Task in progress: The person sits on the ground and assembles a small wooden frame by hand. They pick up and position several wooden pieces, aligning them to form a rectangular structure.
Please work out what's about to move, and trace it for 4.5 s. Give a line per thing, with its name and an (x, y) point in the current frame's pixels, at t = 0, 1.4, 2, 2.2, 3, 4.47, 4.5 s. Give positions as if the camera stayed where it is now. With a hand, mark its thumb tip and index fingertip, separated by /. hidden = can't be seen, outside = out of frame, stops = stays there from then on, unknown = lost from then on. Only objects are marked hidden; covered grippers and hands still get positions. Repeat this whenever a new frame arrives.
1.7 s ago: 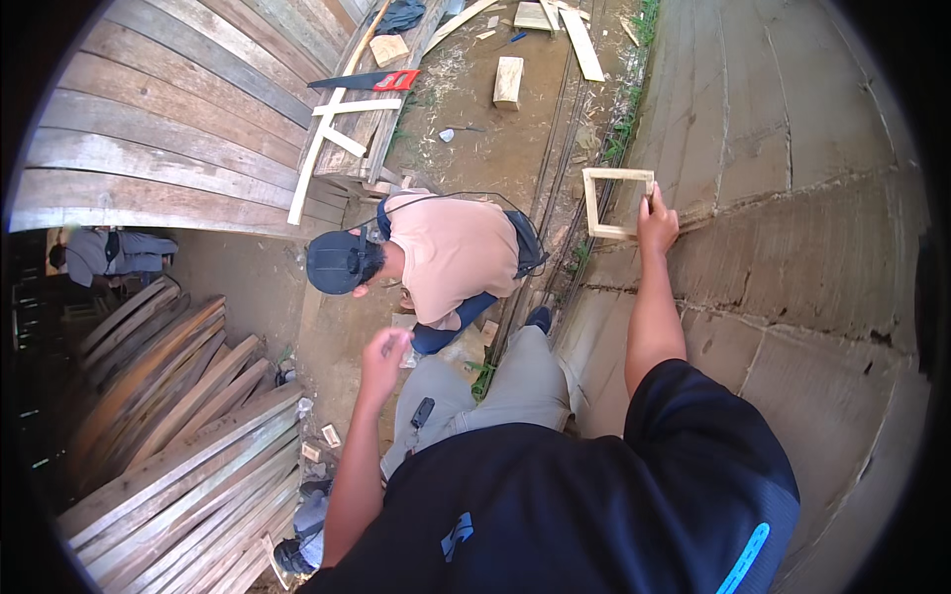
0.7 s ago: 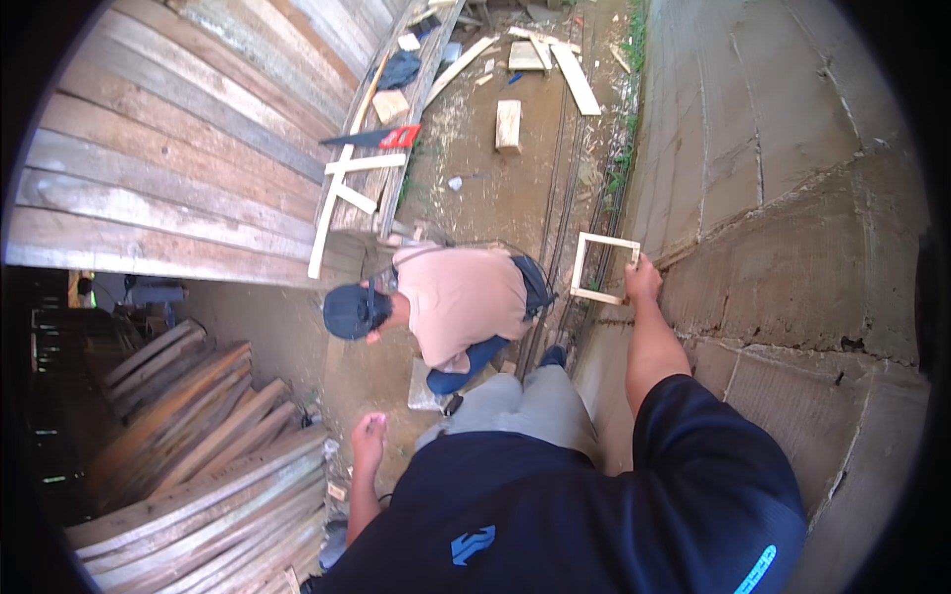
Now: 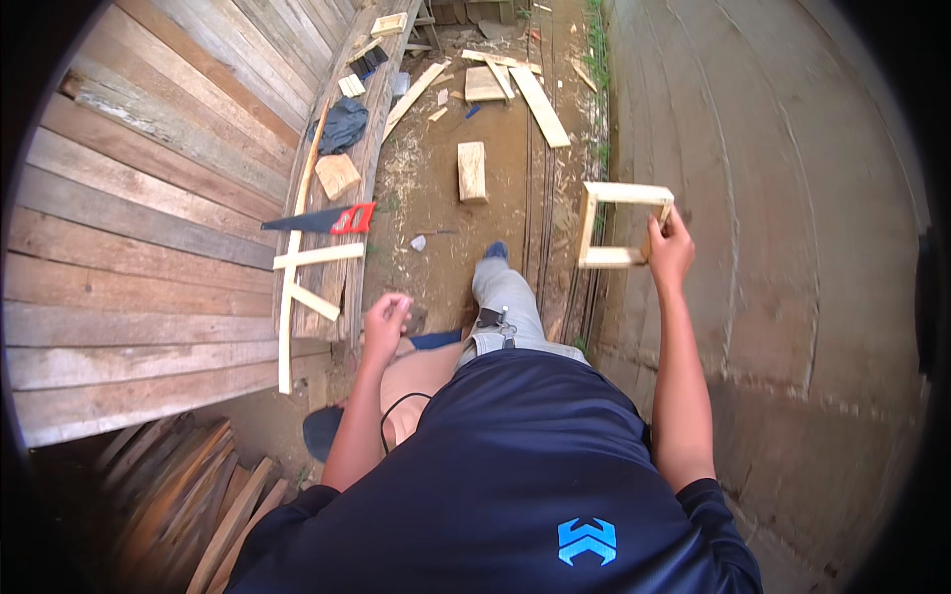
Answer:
small square wooden frame: (626, 224) (556, 53) (578, 57) (602, 62) (534, 45) (492, 68) (491, 69)
left hand: (407, 301)/(410, 301) (396, 99)/(394, 104) (351, 73)/(350, 78) (337, 88)/(335, 92) (457, 53)/(453, 74) (460, 64)/(456, 69) (460, 59)/(457, 64)
right hand: (653, 219)/(665, 202) (568, 46)/(569, 42) (586, 49)/(590, 42) (614, 53)/(620, 44) (548, 34)/(555, 30) (506, 63)/(514, 63) (506, 64)/(513, 64)

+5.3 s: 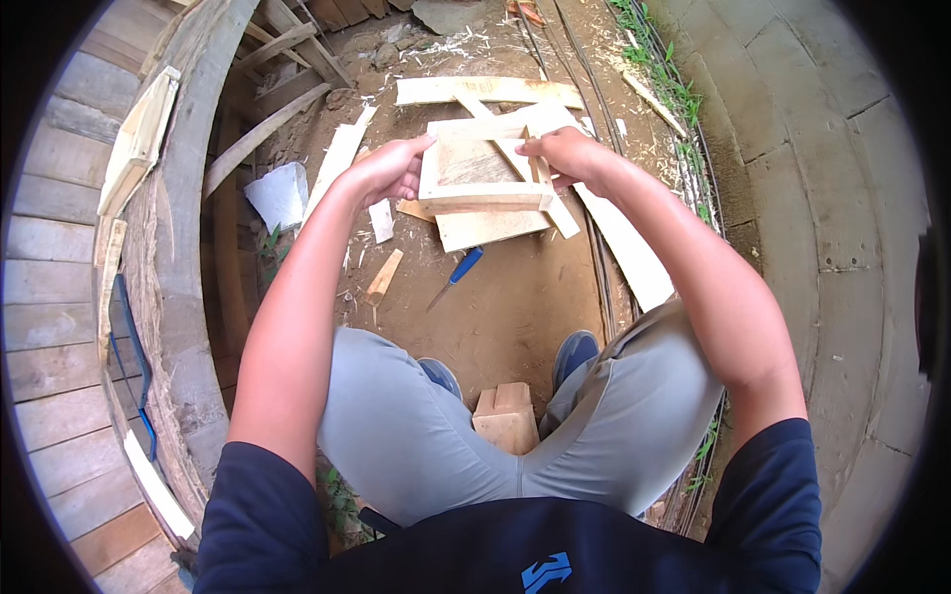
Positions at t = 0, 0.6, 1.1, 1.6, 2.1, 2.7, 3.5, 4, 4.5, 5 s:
small square wooden frame: (484, 168) (479, 192) (478, 204) (474, 211) (472, 210) (476, 209) (475, 208) (477, 203) (437, 141) (444, 191)
wide thin wooden plank: (609, 208) (609, 208) (609, 208) (600, 190) (596, 187) (679, 185) (597, 124) (606, 126) (605, 115) (622, 132)
left hand: (433, 137)/(442, 166) (435, 175)/(433, 204) (452, 199)/(437, 201) (446, 215)/(434, 207) (447, 209)/(423, 194) (445, 183)/(440, 152) (448, 210)/(453, 195) (471, 247)/(474, 230) (412, 127)/(404, 132) (406, 163)/(415, 183)
right hand: (519, 151)/(527, 155) (506, 209)/(515, 155) (511, 209)/(518, 171) (609, 223)/(621, 189) (609, 243)/(620, 229) (721, 199)/(716, 189) (664, 121)/(656, 106) (659, 130)/(654, 117) (661, 127)/(650, 111) (676, 138)/(665, 123)

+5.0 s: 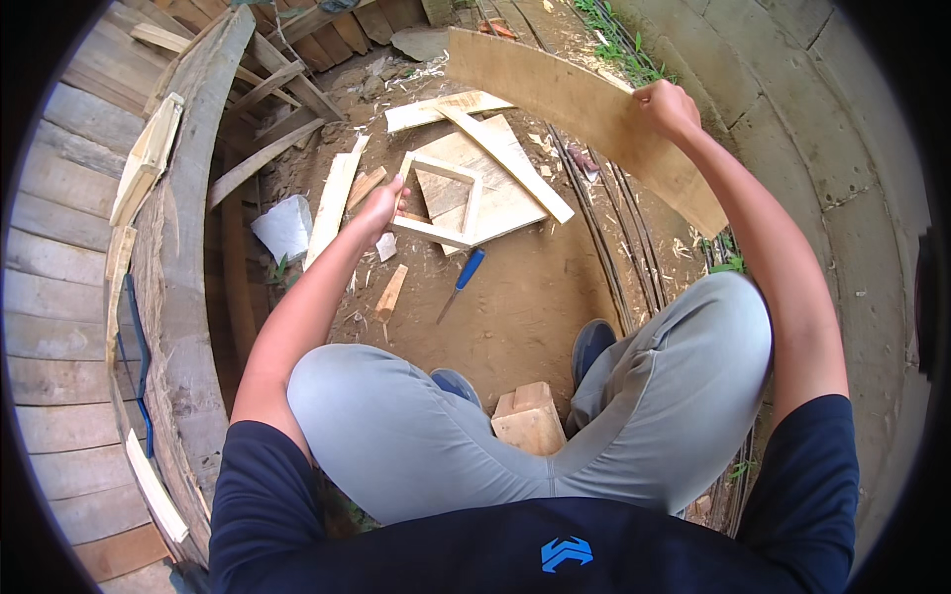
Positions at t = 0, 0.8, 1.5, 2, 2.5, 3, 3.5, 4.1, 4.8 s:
small square wooden frame: (438, 199) (455, 199) (457, 211) stops
wide thin wooden plank: (597, 113) (552, 150) (519, 227) (510, 237) (508, 240) (507, 241) (509, 241) (508, 242) (501, 214)
left hand: (399, 175)/(410, 194) (424, 202)/(418, 189) (415, 212)/(424, 211) (424, 202)/(424, 215) (425, 203)/(425, 215) (423, 206)/(424, 217) (424, 206)/(423, 215) (423, 206)/(423, 216) (406, 189)/(408, 198)
right hand: (649, 106)/(636, 96) (617, 131)/(604, 125) (570, 217)/(565, 214) (571, 244)/(564, 241) (568, 248)/(560, 245) (565, 249)/(559, 244) (567, 248)/(561, 244) (566, 246)/(561, 242) (568, 204)/(559, 199)

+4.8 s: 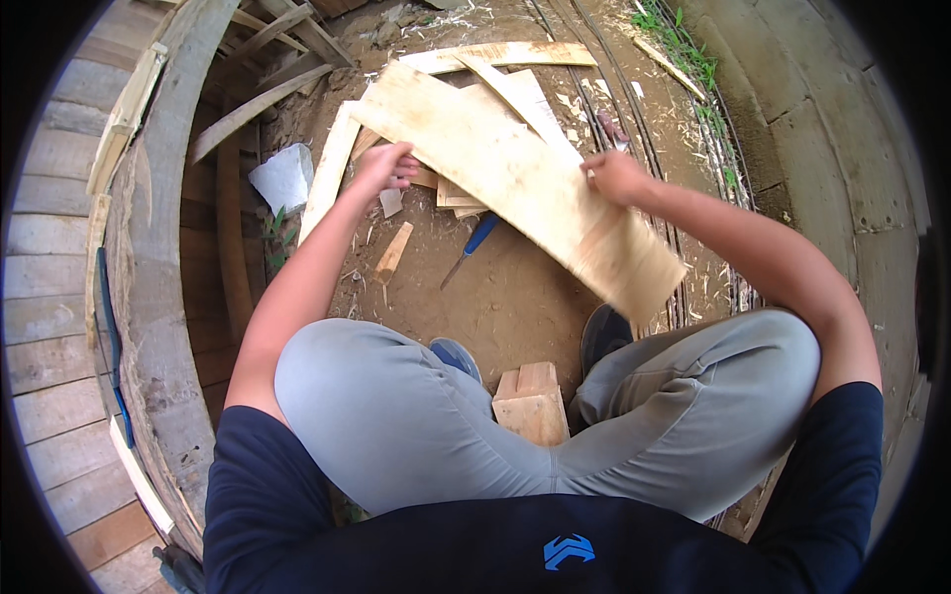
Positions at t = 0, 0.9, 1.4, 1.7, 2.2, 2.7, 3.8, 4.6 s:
wide thin wooden plank: (517, 178) (473, 180) (475, 179) (474, 179) (510, 140) (493, 201) stops
left hand: (411, 144)/(413, 154) (451, 255)/(470, 254) (450, 255)/(470, 253) (450, 254)/(468, 253) (377, 120)/(383, 129) (417, 122)/(416, 136) (429, 131)/(420, 141) (431, 132)/(422, 141)
right hand: (592, 174)/(581, 167) (507, 89)/(489, 98) (507, 93)/(489, 101) (508, 91)/(492, 100) (592, 125)/(579, 121) (557, 214)/(547, 217) stops

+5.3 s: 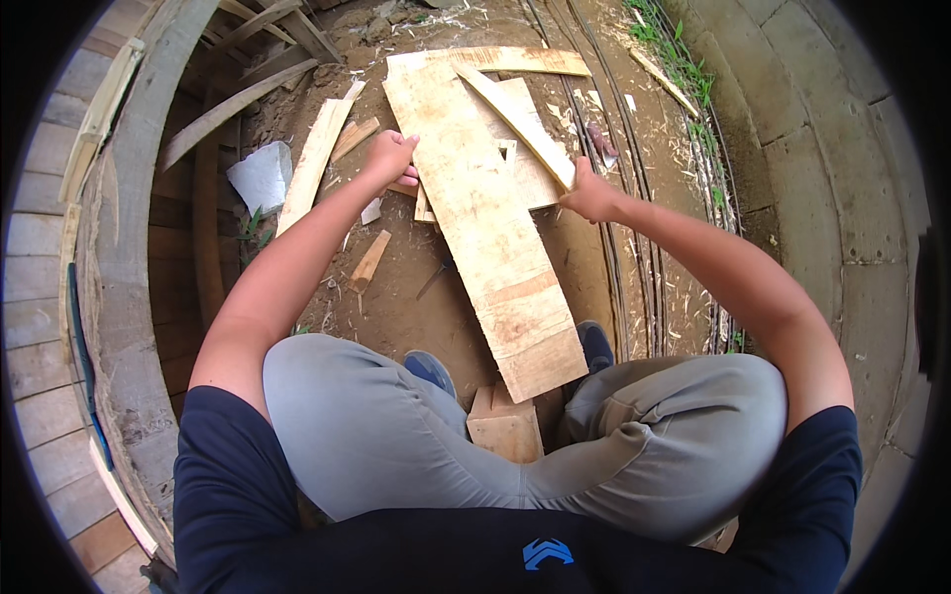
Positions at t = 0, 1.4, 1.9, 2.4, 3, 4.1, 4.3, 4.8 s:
small square wooden frame: (465, 181) (465, 181) (459, 178) (454, 175) (447, 152) stops
wide thin wooden plank: (483, 220) (480, 253) (480, 214) (521, 169) (508, 222) (511, 213) stops
narrow pointed wooden strip: (528, 131) (535, 130) (535, 130) (535, 130) (535, 130) (535, 130) (515, 120) (529, 110)
left hand: (420, 137)/(409, 146) (412, 165)/(407, 174) (392, 155)/(391, 168) (427, 168)/(413, 170) (395, 145)/(401, 153) (411, 133)/(401, 150) (409, 136)/(399, 152) (412, 137)/(406, 148)
right hand: (562, 197)/(576, 171) (524, 178)/(537, 173) (507, 198)/(511, 196) (555, 159)/(548, 164) (530, 197)/(537, 194) (526, 189)/(537, 184) (534, 149)/(549, 137) (564, 148)/(579, 143)

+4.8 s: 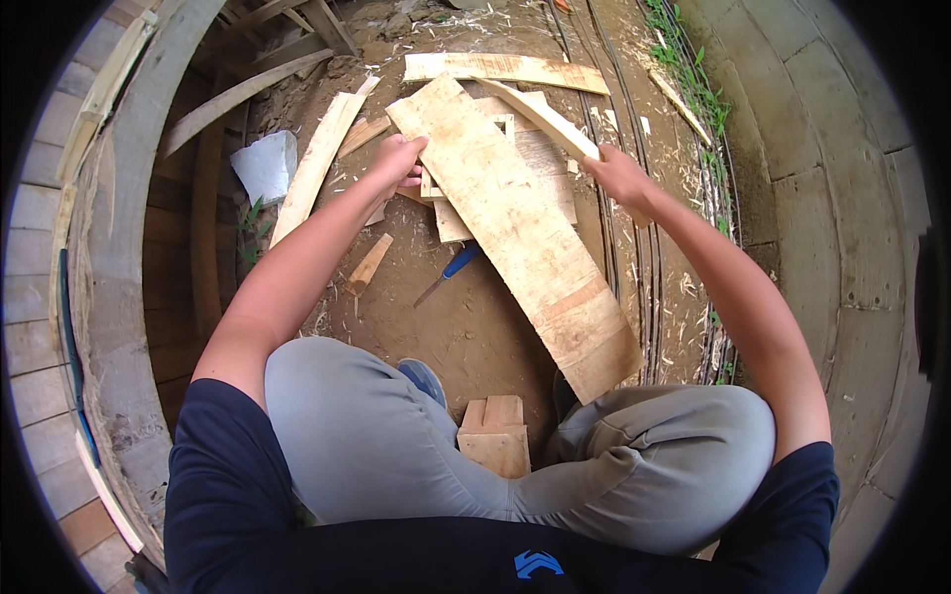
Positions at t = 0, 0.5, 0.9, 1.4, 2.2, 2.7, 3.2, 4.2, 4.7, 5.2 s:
narrow pointed wooden strip: (565, 134) (532, 162) (540, 169) (546, 205) (552, 170) (529, 43) (512, 126) (476, 86) (527, 150) (610, 108)
left hand: (430, 139)/(423, 149) (431, 137)/(424, 145) (432, 137)/(425, 144) (432, 136)/(427, 142) (435, 135)/(430, 143) (437, 141)/(426, 154) (443, 144)/(431, 150) (377, 153)/(382, 149) (377, 160)/(380, 154) (455, 151)/(437, 165)
right hand: (584, 169)/(599, 164) (621, 223)/(628, 205) (630, 223)/(637, 206) (626, 212)/(622, 203) (621, 217)/(621, 201) (579, 141)/(591, 124) (589, 168)/(588, 159) (583, 170)/(587, 154) (606, 177)/(605, 170) (621, 188)/(633, 175)

